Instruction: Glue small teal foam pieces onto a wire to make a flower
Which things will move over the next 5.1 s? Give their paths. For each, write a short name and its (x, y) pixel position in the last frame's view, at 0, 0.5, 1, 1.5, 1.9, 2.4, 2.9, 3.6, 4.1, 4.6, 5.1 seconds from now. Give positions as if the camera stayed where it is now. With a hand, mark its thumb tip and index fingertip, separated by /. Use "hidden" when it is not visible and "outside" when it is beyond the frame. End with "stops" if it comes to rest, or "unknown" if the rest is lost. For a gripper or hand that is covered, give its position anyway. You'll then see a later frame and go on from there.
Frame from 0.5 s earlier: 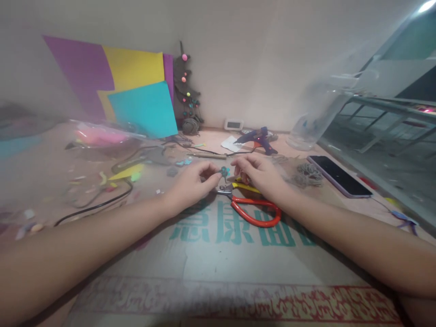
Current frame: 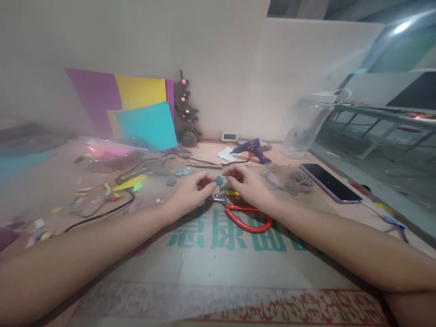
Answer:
right hand: (228, 178)/(223, 176) (227, 176)/(223, 180) (233, 182)/(226, 177) (232, 183)/(226, 178) (224, 177)/(223, 184) (224, 178)/(223, 184) (222, 183)/(221, 184) (222, 182)/(222, 185) (224, 177)/(224, 183) (230, 175)/(226, 170) (232, 180)/(227, 173)

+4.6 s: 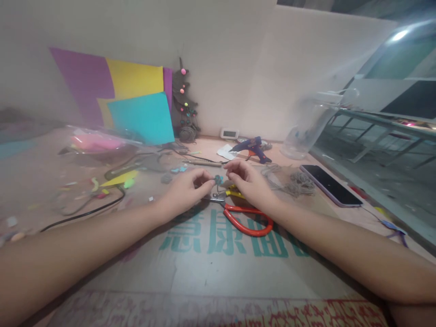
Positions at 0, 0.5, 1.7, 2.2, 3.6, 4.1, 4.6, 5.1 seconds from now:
right hand: (229, 174)/(225, 169) (232, 179)/(226, 171) (222, 177)/(222, 181) (221, 178)/(223, 183) (234, 181)/(222, 173) (235, 183)/(226, 175) (229, 178)/(227, 173) (232, 180)/(224, 170)

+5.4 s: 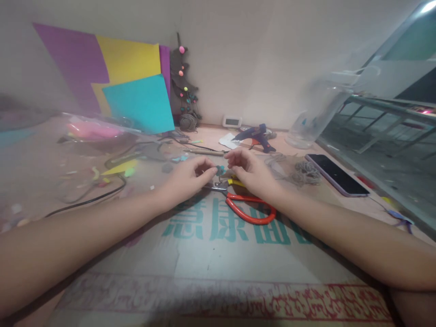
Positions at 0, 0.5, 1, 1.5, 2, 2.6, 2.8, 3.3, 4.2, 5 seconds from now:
right hand: (235, 170)/(227, 159) (236, 170)/(229, 160) (232, 167)/(233, 163) (233, 167)/(230, 161) (232, 168)/(228, 162) (222, 170)/(222, 172) (223, 168)/(224, 173) (234, 167)/(226, 160) (234, 167)/(230, 161) (226, 164)/(231, 166)

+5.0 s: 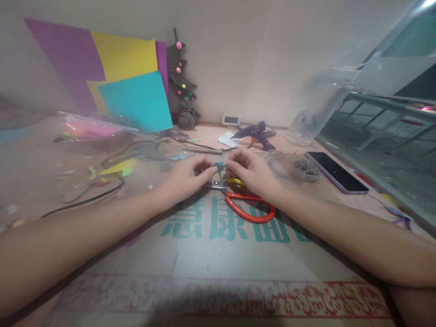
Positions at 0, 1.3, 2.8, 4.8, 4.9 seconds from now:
right hand: (225, 163)/(230, 164) (228, 164)/(226, 159) (222, 168)/(222, 171) (255, 145)/(256, 139) (258, 143)/(258, 137)

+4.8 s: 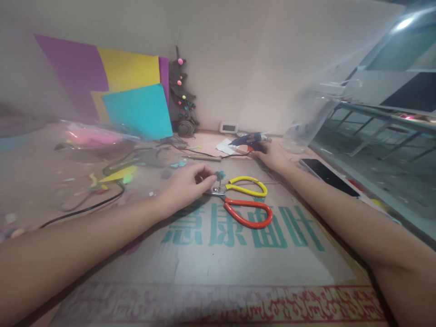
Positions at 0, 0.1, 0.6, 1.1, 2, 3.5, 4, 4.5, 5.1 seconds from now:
teal foam flower on wire: (220, 175) (220, 175) (214, 165) (214, 167) (215, 173) stops
blue hot glue gun: (249, 139) (251, 138) (261, 135) (248, 164) (256, 180) (255, 179) (254, 180) (254, 180) (262, 164)
left hand: (217, 178)/(212, 182) (217, 177)/(212, 182) (212, 168)/(208, 173) (212, 170)/(207, 175) stops
right hand: (252, 153)/(253, 146) (255, 150)/(255, 145) (249, 150)/(249, 152) (244, 180)/(240, 182) (243, 187)/(248, 187) (241, 186)/(254, 188) (242, 187)/(253, 188) (243, 188)/(249, 188) (256, 169)/(249, 174)

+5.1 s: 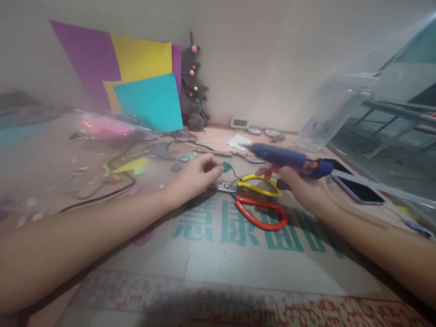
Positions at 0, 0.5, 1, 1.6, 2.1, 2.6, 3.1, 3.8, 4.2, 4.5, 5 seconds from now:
teal foam flower on wire: (226, 166) (228, 169) (233, 173) (232, 173) (229, 169) stops
blue hot glue gun: (290, 162) (271, 126) (265, 136) stops
slim metal craft tool: (215, 153) (215, 153) (215, 153) (212, 152) (255, 152) (255, 166) (255, 168) stops
left hand: (223, 168)/(218, 172) (225, 170)/(218, 174) (228, 175)/(224, 180) (226, 175)/(224, 179) (225, 171)/(221, 176) stops
right hand: (273, 166)/(263, 172) (265, 133)/(266, 138) unknown

